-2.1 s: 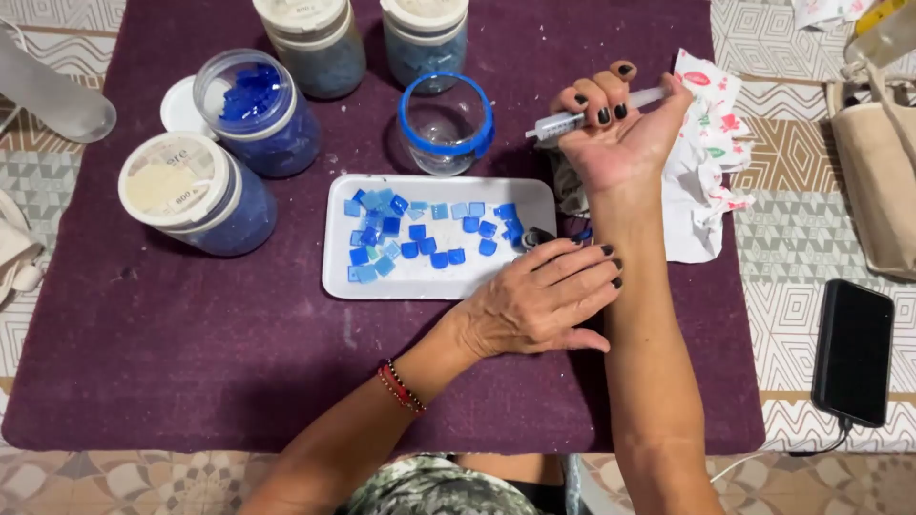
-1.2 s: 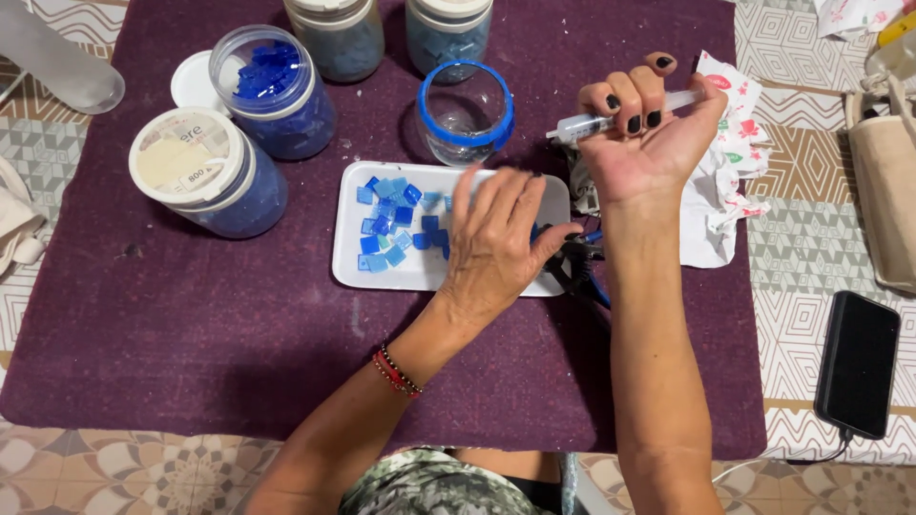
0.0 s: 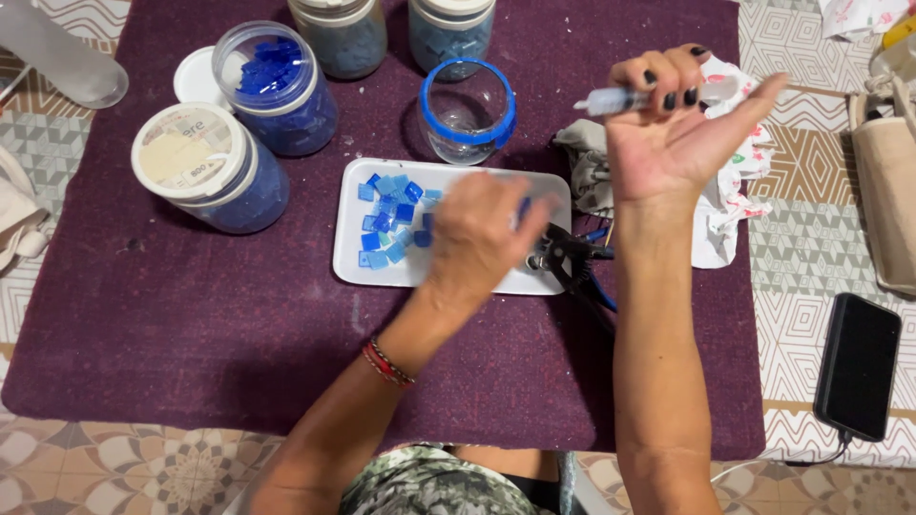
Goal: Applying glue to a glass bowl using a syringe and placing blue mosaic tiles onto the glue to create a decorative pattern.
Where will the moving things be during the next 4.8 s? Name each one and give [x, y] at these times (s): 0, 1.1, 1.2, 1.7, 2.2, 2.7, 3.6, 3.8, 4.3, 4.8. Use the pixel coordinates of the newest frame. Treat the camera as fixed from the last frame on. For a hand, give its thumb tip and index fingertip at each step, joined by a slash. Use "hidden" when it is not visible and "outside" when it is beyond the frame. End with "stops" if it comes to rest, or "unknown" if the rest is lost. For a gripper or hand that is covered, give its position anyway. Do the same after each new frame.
clear plastic syringe: [651, 97] [680, 80] [708, 70] [682, 173] [656, 158] [652, 157] [641, 157] [641, 157] [643, 159] [632, 157]
glass bowl with blue tiled rim: [468, 112] [473, 102] [478, 98] [510, 167] [505, 171] stops
left hand: [556, 196]/[525, 190] [483, 152]/[400, 34] [487, 149]/[402, 35] [523, 215]/[429, 135] stops
right hand: [784, 78]/[707, 68] [887, 92]/[751, 66] outside/[812, 43] [870, 156]/[749, 146] [785, 127]/[706, 128] [766, 121]/[706, 125] [754, 117]/[689, 135] [752, 117]/[687, 134] [755, 121]/[689, 137] [742, 122]/[674, 138]

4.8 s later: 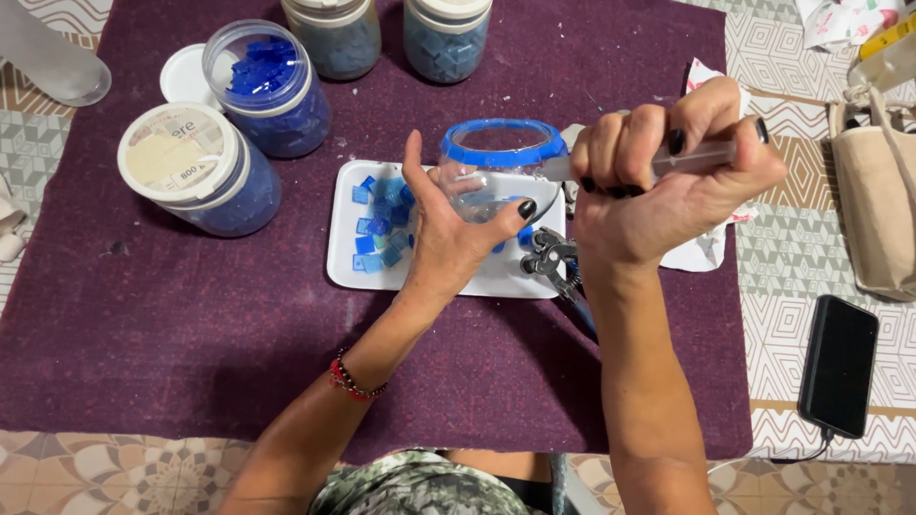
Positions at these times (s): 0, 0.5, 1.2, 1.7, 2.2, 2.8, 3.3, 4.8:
clear plastic syringe: [637, 162] [643, 169] [697, 151] [671, 158] [623, 51] [463, 187] [467, 185] [447, 181]
glass bowl with blue tiled rim: [499, 170] [500, 171] [492, 144] [466, 108] stops
left hand: [521, 212]/[420, 136] [520, 209]/[420, 136] [506, 203]/[396, 114] [474, 161]/[386, 45] [402, 151]/[371, 74] [484, 208]/[495, 186] [463, 194]/[502, 194] [450, 191]/[440, 170]
right hand: [746, 129]/[678, 143] [760, 133]/[684, 148] [835, 170]/[750, 136] [795, 159]/[784, 76] [685, 76]/[688, 68] [471, 225]/[449, 206] [478, 223]/[462, 252] [537, 189]/[542, 169]

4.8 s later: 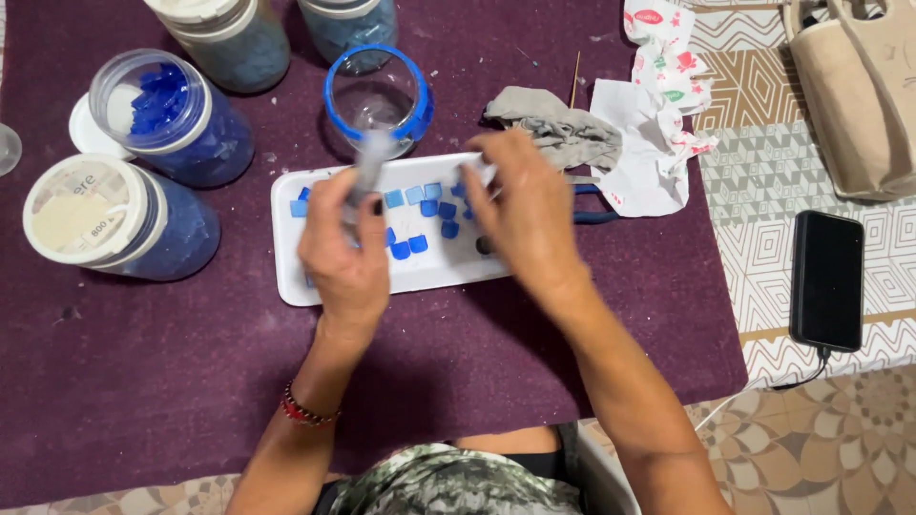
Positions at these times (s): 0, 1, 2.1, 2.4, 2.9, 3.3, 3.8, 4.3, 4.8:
clear plastic syringe: [364, 183] [501, 63] [453, 87] [453, 83] [458, 83] [456, 82] [456, 79] [458, 82] [457, 90]
thin metal pin: hidden hidden [578, 29] [573, 30] [572, 33] [564, 39] [553, 39] [557, 37] [547, 41]
left hand: [368, 193]/[353, 173] [506, 75]/[504, 68] [483, 81]/[469, 49] [482, 76]/[471, 46] [481, 74]/[477, 47] [478, 72]/[475, 47] [479, 71]/[474, 47] [487, 73]/[472, 36] [490, 84]/[470, 49]
right hand: [467, 169]/[467, 147] [586, 60]/[572, 48] [617, 14]/[620, 8] [608, 17]/[607, 13] [610, 14]/[607, 16] [593, 19]/[593, 23] [562, 25]/[560, 21] [579, 20]/[559, 25] [563, 23]/[549, 31]

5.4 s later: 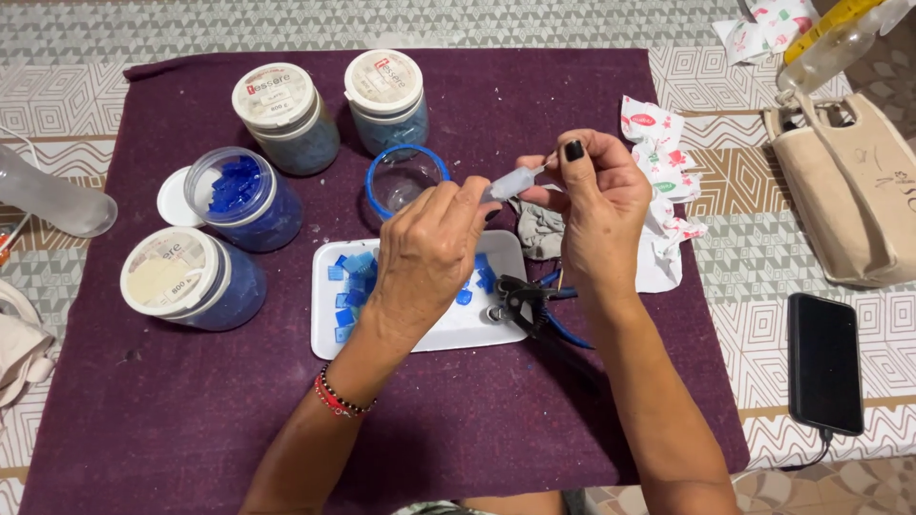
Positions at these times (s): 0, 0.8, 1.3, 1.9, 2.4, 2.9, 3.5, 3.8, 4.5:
clear plastic syringe: [477, 200] [475, 199] [469, 195] [465, 197] [466, 195] [451, 194] [428, 196] stops
thin metal pin: [552, 162] [551, 161] [537, 165] [538, 167] [540, 161] [536, 158] [527, 166] stops
left hand: [498, 201]/[483, 176] [496, 198]/[486, 179] [494, 195]/[478, 171] [492, 195]/[480, 176] [491, 194]/[475, 175] [485, 187]/[471, 170] [463, 172]/[468, 179] stops
right hand: [569, 143]/[559, 149] [570, 144]/[563, 144] [538, 154]/[535, 153] [540, 157]/[541, 147] [546, 156]/[548, 143] [549, 147]/[554, 133] [537, 154]/[539, 144] [525, 161]/[526, 149] [533, 155]/[537, 145]

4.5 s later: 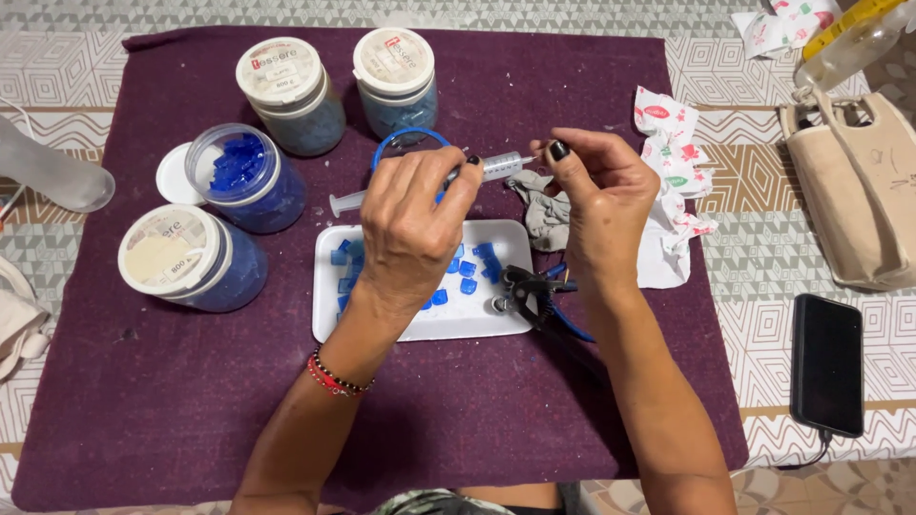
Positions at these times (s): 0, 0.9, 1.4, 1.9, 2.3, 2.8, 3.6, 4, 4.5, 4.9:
clear plastic syringe: [435, 182] [403, 135] [397, 136] [440, 178] [520, 235] [508, 200] [608, 280] [426, 405] [427, 373] [435, 370]
glass bowl with blue tiled rim: [414, 167] [414, 167] [414, 167] [414, 167] [414, 167] [415, 177] [432, 203] [415, 218] [428, 228] [436, 234]
thin metal pin: [538, 156] [548, 176] hidden hidden hidden hidden hidden hidden hidden hidden
left hand: [472, 156]/[476, 167] [418, 142]/[395, 122] [411, 154]/[393, 128] [424, 155]/[433, 143] [463, 223]/[469, 203] [431, 230]/[340, 128] [447, 245]/[345, 170] [436, 272]/[321, 184] [439, 290]/[335, 183] [448, 301]/[342, 186]
right hand: [548, 146]/[552, 135] [568, 165]/[558, 153] [558, 195]/[555, 179] [540, 157]/[551, 101] [481, 237]/[505, 201] [505, 204]/[511, 165] [733, 381]/[593, 315] [396, 500]/[419, 439] [405, 485]/[408, 421] [414, 478]/[416, 418]

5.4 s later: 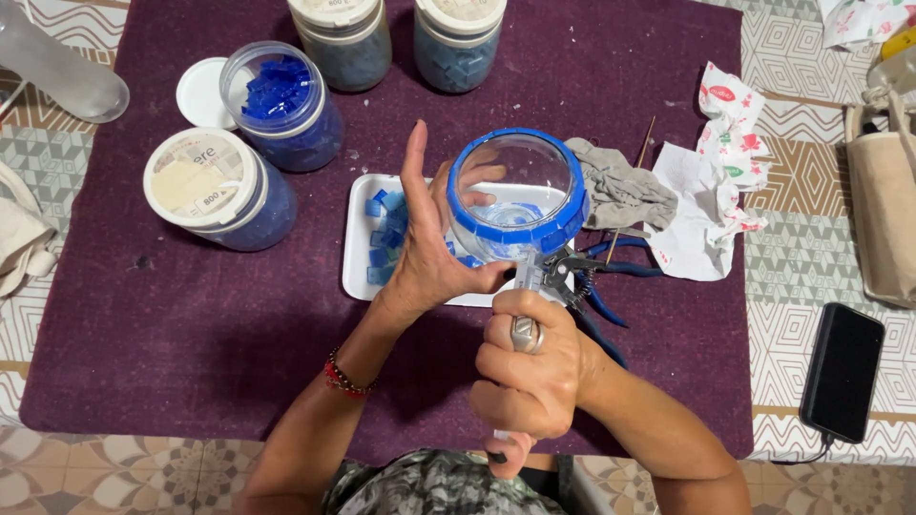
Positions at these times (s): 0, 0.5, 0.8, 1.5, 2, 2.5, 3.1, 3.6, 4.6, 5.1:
clear plastic syringe: [517, 343] [519, 341] [522, 342] [518, 357] [521, 362] [530, 358] [520, 357] [525, 350] [484, 337] [523, 207]
glass bowl with blue tiled rim: [517, 196] [521, 198] [519, 199] [523, 203] [527, 209] [524, 208] [532, 213] [527, 211] [475, 164] [368, 123]
left hand: [519, 273]/[419, 129] [527, 271]/[424, 130] [524, 269]/[422, 130] [523, 278]/[426, 133] [526, 280]/[430, 135] [523, 280]/[428, 131] [531, 283]/[435, 135] [529, 278]/[431, 135] [485, 221]/[373, 119] [403, 176]/[246, 121]
right hand: [498, 441]/[490, 394] [506, 437]/[488, 390] [518, 467]/[492, 389] [511, 463]/[490, 415] [526, 481]/[491, 420] [534, 481]/[495, 415] [528, 478]/[485, 407] [525, 471]/[491, 395] [466, 344]/[475, 350] [515, 194]/[502, 185]

